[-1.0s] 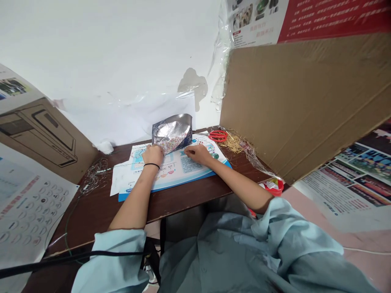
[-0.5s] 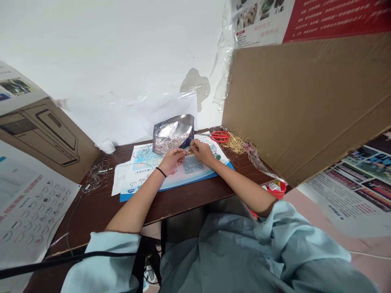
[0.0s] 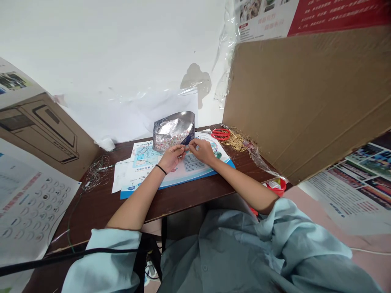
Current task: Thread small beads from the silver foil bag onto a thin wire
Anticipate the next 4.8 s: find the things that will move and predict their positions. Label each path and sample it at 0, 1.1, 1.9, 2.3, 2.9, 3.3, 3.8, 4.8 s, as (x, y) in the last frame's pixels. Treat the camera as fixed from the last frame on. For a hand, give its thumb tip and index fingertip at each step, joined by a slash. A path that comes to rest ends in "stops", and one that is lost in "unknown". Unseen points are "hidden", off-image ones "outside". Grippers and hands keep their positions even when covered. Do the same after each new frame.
thin beading wire: (186, 146) (186, 147) (187, 146) (187, 146) (187, 146) (186, 147) (185, 148) (172, 144)
left hand: (186, 149)/(184, 148) (187, 147)/(185, 150) (186, 146)/(186, 150) (186, 146)/(185, 150) (187, 146)/(185, 150) (187, 147)/(185, 150) (188, 147)/(186, 151) (142, 140)/(145, 141)

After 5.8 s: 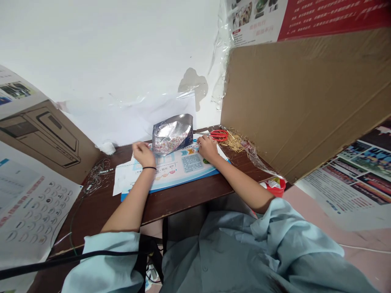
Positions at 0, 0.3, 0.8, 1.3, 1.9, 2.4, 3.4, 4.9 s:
thin beading wire: (172, 147) (182, 150) stops
small bead: hidden hidden hidden hidden (174, 147) (182, 150) stops
right hand: (202, 146)/(197, 144) (183, 152)/(182, 149) (186, 153)/(185, 155) (188, 153)/(186, 155) (189, 151)/(187, 153) (187, 151)/(185, 152) stops

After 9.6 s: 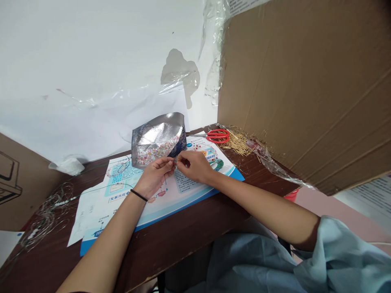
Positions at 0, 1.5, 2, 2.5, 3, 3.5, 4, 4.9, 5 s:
thin beading wire: (175, 160) (176, 160) (176, 159) (175, 160) (176, 159) (174, 160) (174, 161) (156, 156) (155, 155)
left hand: (175, 163)/(173, 161) (175, 162)/(174, 162) (176, 162)/(175, 162) (175, 162)/(175, 162) (176, 163)/(173, 161) (176, 163)/(173, 162) (174, 161)/(171, 165) (112, 164)/(111, 164) (109, 166)/(109, 165)
right hand: (179, 162)/(178, 165) (179, 163)/(179, 166) (179, 163)/(178, 165) (179, 163)/(178, 165) (179, 162)/(178, 164) (176, 162)/(173, 162) (179, 162)/(178, 163) (193, 144)/(194, 147) (195, 142)/(195, 145)

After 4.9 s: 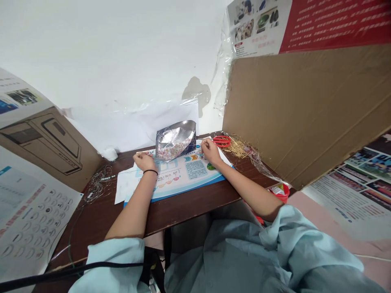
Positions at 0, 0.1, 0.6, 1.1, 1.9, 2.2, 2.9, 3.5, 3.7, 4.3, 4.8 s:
thin beading wire: (174, 151) (173, 150) (182, 150) (186, 157) stops
left hand: (142, 154)/(142, 153) (140, 155)/(140, 154) (157, 148)/(158, 150) (184, 160)/(186, 160) (166, 158)/(169, 160) (168, 155)/(169, 157) (189, 156)/(186, 155) stops
right hand: (202, 144)/(203, 147) (203, 143)/(204, 145) (206, 147)/(204, 146) (187, 161)/(185, 157) (191, 160)/(191, 161) (192, 159)/(192, 160) (192, 154)/(193, 156) (192, 156)/(192, 158) stops

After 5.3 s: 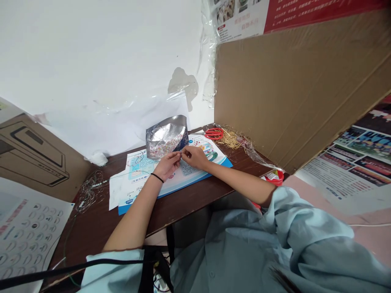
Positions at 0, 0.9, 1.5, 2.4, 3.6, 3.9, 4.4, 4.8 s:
thin beading wire: (181, 152) (180, 152) (174, 150) (160, 150) (178, 152) stops
left hand: (182, 155)/(181, 153) (182, 152)/(179, 155) (158, 149)/(157, 149) (128, 152)/(130, 151) (178, 153)/(180, 156) (179, 152)/(181, 153) (167, 153)/(169, 155) (161, 158)/(164, 160)
right hand: (183, 155)/(183, 157) (181, 154)/(180, 155) (184, 152)/(184, 153) (188, 148)/(187, 150) (178, 156)/(177, 154) (178, 156)/(177, 153) (182, 154)/(181, 156) (182, 155)/(180, 156)

